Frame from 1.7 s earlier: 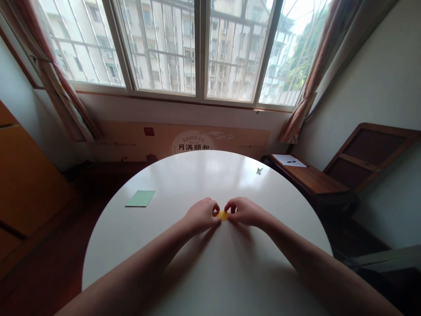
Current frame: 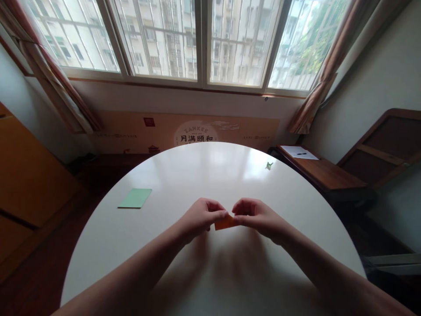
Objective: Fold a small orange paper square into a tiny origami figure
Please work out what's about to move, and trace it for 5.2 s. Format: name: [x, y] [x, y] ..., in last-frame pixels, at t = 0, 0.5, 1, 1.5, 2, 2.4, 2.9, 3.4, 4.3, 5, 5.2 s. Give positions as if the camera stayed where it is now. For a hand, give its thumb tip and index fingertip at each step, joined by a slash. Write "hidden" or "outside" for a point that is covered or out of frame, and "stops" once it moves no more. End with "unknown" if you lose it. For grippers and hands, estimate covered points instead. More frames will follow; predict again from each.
small orange folded paper: [225, 222] [228, 220] [228, 220] [232, 223] [232, 220] [232, 219] [226, 209] [226, 211] [225, 197] [229, 211] [229, 211]
left hand: [230, 215]/[228, 220] [230, 211]/[229, 219] [229, 211]/[228, 218] [233, 219]/[234, 222] [229, 221]/[231, 224] [228, 215]/[228, 218] [223, 203]/[223, 207] [226, 204]/[225, 208] [228, 203]/[230, 210] [229, 210]/[229, 213] [228, 207]/[227, 212]
right hand: [233, 221]/[232, 216] [233, 219]/[234, 221] [232, 216]/[232, 216] [235, 219]/[236, 222] [234, 222]/[234, 224] [238, 219]/[237, 221] [239, 205]/[235, 203] [234, 210]/[233, 213] [233, 215]/[229, 219] [233, 211]/[237, 208] [233, 212]/[236, 210]

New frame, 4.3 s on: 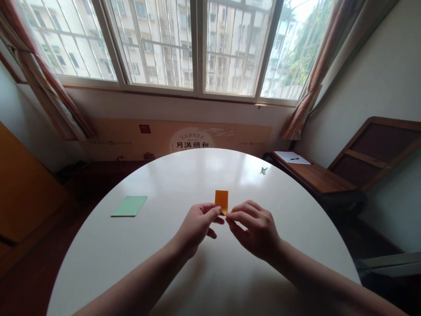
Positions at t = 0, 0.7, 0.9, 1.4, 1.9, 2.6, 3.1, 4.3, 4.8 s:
small orange folded paper: [222, 202] [226, 216] [226, 216] [226, 219] [221, 221] [221, 222] [223, 233] [228, 237] [228, 238]
left hand: [224, 207]/[227, 215] [226, 215]/[226, 218] [225, 212]/[223, 217] [228, 213]/[224, 221] [227, 213]/[223, 220] [224, 214]/[223, 218] [222, 223]/[222, 219] [219, 222]/[226, 223] [222, 232]/[232, 234]
right hand: [230, 220]/[226, 223] [230, 215]/[233, 213] [230, 216]/[233, 215] [232, 217]/[232, 214] [230, 228]/[227, 226] [226, 230]/[228, 221] [230, 237]/[221, 235] unknown

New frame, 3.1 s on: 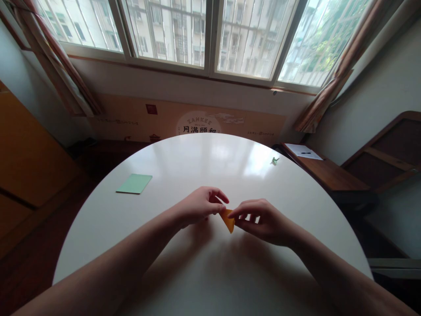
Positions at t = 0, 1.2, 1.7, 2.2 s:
small orange folded paper: [228, 219] [233, 224] [233, 225] [235, 228]
left hand: [228, 209]/[228, 205] [225, 208]/[232, 209] [227, 218]/[238, 221] [230, 226]/[234, 233]

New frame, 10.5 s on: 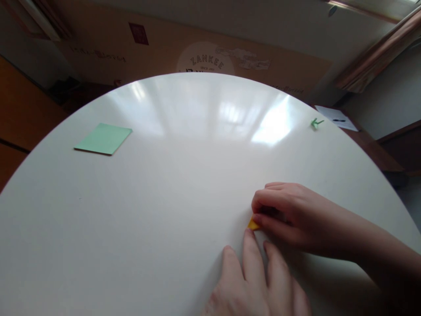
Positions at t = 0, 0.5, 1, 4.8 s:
right hand: [258, 217]/[266, 224] [258, 216]/[265, 225] [258, 216]/[266, 224] [267, 224]/[257, 232]

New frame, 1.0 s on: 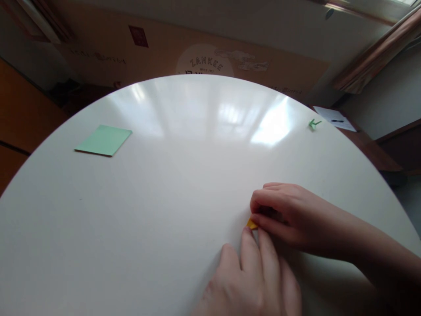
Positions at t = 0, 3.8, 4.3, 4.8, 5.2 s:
small orange folded paper: [252, 225] [254, 220] [257, 214] [261, 217] [260, 217]
right hand: [257, 216]/[265, 224] [266, 224]/[256, 232] [265, 224]/[264, 232] [278, 213]/[264, 208] [271, 226]/[267, 210]

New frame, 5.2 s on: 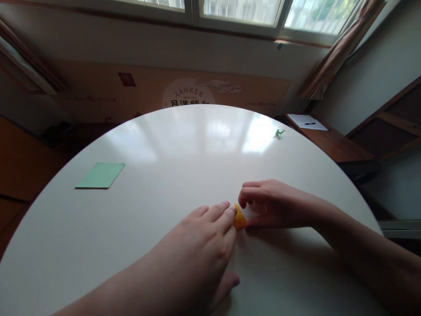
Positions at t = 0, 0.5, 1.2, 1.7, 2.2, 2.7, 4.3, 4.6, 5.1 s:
small orange folded paper: [239, 219] [235, 216] [232, 213] [229, 216] [236, 220] hidden [235, 223] [237, 227] [236, 227]
left hand: [243, 274]/[242, 229] [247, 271]/[237, 238] [234, 252]/[236, 227] [239, 267]/[237, 233] [239, 264]/[239, 234] [240, 266]/[239, 241] [242, 284]/[238, 241] [238, 235]/[239, 238] [228, 230]/[232, 228]
right hand: [249, 225]/[244, 212] [245, 209]/[243, 210] [242, 219]/[239, 225] [236, 215]/[235, 221] [236, 208]/[232, 215] [233, 214]/[235, 223] [263, 220]/[261, 231] [256, 205]/[248, 206] [245, 193]/[241, 193]

